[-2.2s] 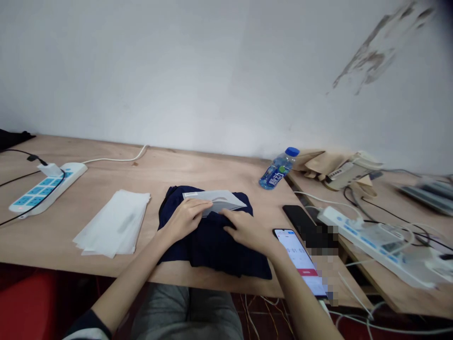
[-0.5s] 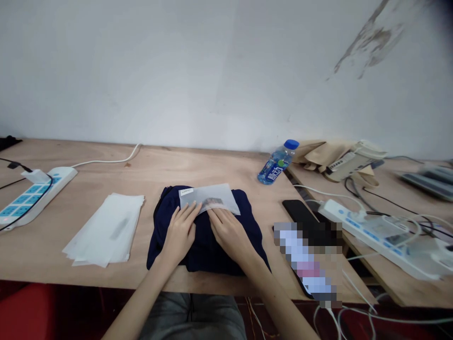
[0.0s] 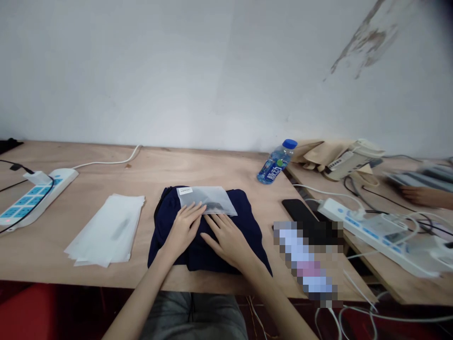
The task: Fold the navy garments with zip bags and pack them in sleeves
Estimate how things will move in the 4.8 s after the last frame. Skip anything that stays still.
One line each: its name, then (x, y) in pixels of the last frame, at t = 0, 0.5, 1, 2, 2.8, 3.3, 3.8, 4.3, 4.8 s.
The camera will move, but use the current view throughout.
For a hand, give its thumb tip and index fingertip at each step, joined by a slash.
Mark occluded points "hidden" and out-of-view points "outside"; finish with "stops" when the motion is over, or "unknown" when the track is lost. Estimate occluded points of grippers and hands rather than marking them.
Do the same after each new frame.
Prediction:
left hand: (199, 217)/(208, 206) (196, 216)/(206, 204) (200, 217)/(209, 205) (209, 210)/(215, 199) (211, 211)/(220, 200) (212, 211)/(220, 200) (214, 212)/(222, 199) (190, 226)/(204, 210) (202, 226)/(209, 207)
right hand: (204, 233)/(204, 213) (220, 229)/(215, 219) (219, 220)/(223, 223) (218, 228)/(210, 215) (207, 225)/(206, 209) (214, 224)/(207, 216) (209, 218)/(205, 209) (216, 221)/(208, 212) (217, 223)/(208, 208)

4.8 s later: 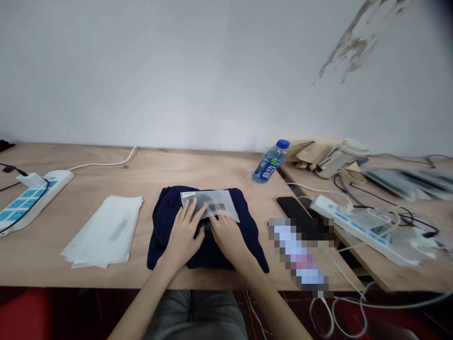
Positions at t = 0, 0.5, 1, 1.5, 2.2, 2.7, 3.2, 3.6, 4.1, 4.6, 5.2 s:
frosted zip bag with label: (210, 205) (210, 207) (210, 206) (208, 208) (206, 206) (202, 206) (202, 207) (202, 206) (202, 206) (201, 205) (204, 212)
left hand: (200, 225)/(207, 206) (194, 218)/(204, 210) (196, 220)/(202, 210) (192, 228)/(192, 215) (192, 224)/(180, 215) (193, 230)/(183, 216) (194, 230)/(186, 228) (201, 228)/(199, 239) (204, 229)/(202, 239) (203, 229)/(199, 238) (183, 228)/(179, 236)
right hand: (214, 222)/(206, 207) (216, 235)/(215, 223) (215, 233)/(220, 218) (216, 232)/(218, 221) (215, 221)/(212, 213) (209, 218)/(215, 203) (213, 220)/(216, 209) (215, 225)/(203, 216) (216, 228)/(214, 232) (205, 227)/(205, 237) (237, 208)/(236, 221)

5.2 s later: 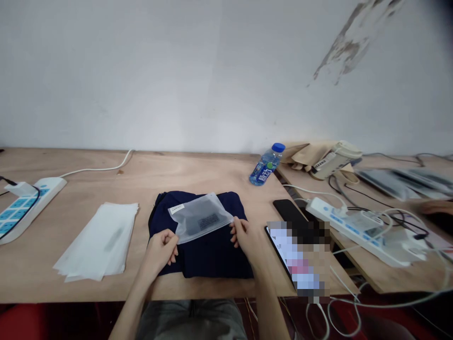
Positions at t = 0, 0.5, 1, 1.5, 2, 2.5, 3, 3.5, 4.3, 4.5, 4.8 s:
frosted zip bag with label: (200, 218) (198, 216) (193, 218) (183, 159) stops
small folded navy garment: (202, 219) (199, 218) (193, 218) (183, 159) stops
navy garment: (205, 246) (205, 246) (205, 246) (205, 246) (203, 231) (202, 219) (205, 244) (207, 247) (196, 245) (184, 245) (188, 243)
left hand: (179, 236)/(175, 245) (166, 240)/(167, 247) (164, 241)/(166, 247) (165, 241)/(168, 247) (169, 197)/(171, 195) (169, 181)/(169, 184) (153, 262)/(158, 257) (201, 249)/(199, 222) (244, 276)/(216, 232) (206, 246)/(193, 225) (174, 241)/(166, 225)
right hand: (233, 214)/(233, 226) (215, 209)/(223, 218) (207, 210)/(210, 204) (211, 183)/(214, 172) (234, 195)/(230, 191) (239, 185)/(238, 188) (261, 268)/(260, 266) (229, 230)/(222, 220) (216, 221)/(219, 222) (212, 214)/(209, 217) (217, 232)/(217, 234)

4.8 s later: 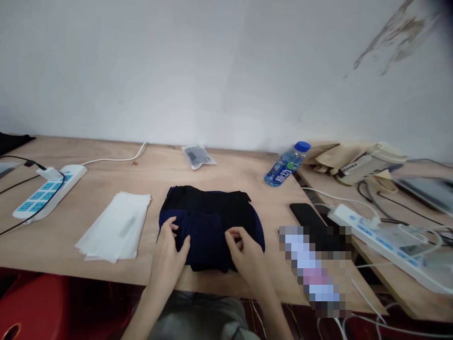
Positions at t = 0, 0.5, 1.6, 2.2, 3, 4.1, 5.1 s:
navy garment: (198, 239) (200, 237) (203, 241) (205, 241) (215, 245) (225, 242) (214, 220)
frosted zip bag with label: (116, 226) (116, 226) (116, 226) (116, 224) (161, 212) (214, 213) (210, 211)
left hand: (184, 235)/(177, 218) (195, 238)/(198, 237) (164, 232)/(165, 228) (128, 235)/(126, 231) (144, 232)/(150, 223) (202, 243)/(222, 226) (202, 236)/(220, 220)
right hand: (228, 231)/(228, 233) (226, 235)/(229, 241) (212, 239)/(217, 229) (216, 241)/(218, 234) (227, 244)/(221, 233) (234, 228)/(233, 222) (208, 228)/(203, 216)

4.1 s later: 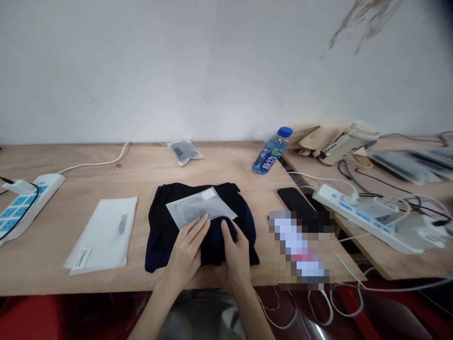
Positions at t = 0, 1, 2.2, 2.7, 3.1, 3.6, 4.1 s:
navy garment: (214, 237) (204, 215) (200, 225) (201, 216) (201, 221) (195, 148) (203, 143)
frosted zip bag with label: (201, 209) (198, 207) (197, 221) (201, 214) (202, 221) (197, 149) (204, 144)
left hand: (193, 240)/(211, 221) (192, 233)/(208, 215) (230, 209)/(229, 212) (199, 176)/(198, 182) (164, 208)/(166, 212) (162, 228)/(167, 227) (168, 187)/(173, 185)
right hand: (224, 221)/(223, 214) (199, 223)/(193, 213) (222, 218)/(224, 230) (225, 228)/(225, 238) (225, 204)/(225, 208) (229, 165)/(224, 164) (232, 184)/(229, 185)

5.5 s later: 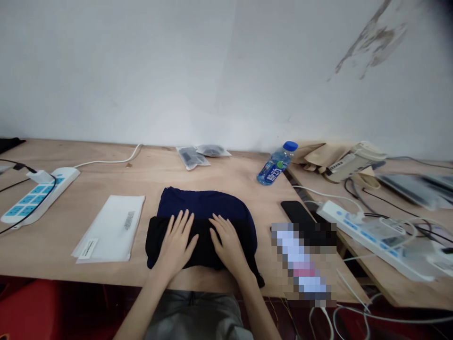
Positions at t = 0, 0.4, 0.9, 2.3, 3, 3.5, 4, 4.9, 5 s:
black garment: (203, 244) (207, 245) (187, 245) (197, 241) (189, 248) (192, 247) (208, 254) (211, 239) (210, 238)
frosted zip bag with label: (112, 228) (112, 228) (112, 228) (112, 228) (111, 225) (111, 225) (187, 204) (196, 208) (196, 207)
left hand: (195, 234)/(196, 213) (172, 229)/(172, 210) (216, 265)/(196, 231) (176, 234)/(180, 237) (143, 233)/(135, 232) (120, 234)/(121, 231) (172, 217)/(182, 206) (183, 236)/(200, 219) (184, 235)/(199, 218)
right hand: (213, 230)/(207, 218) (243, 229)/(241, 224) (204, 227)/(207, 223) (188, 264)/(179, 256) (203, 248)/(205, 243) (210, 246)/(206, 239) (233, 246)/(222, 241) (223, 223)/(221, 220) (224, 222)/(222, 219)

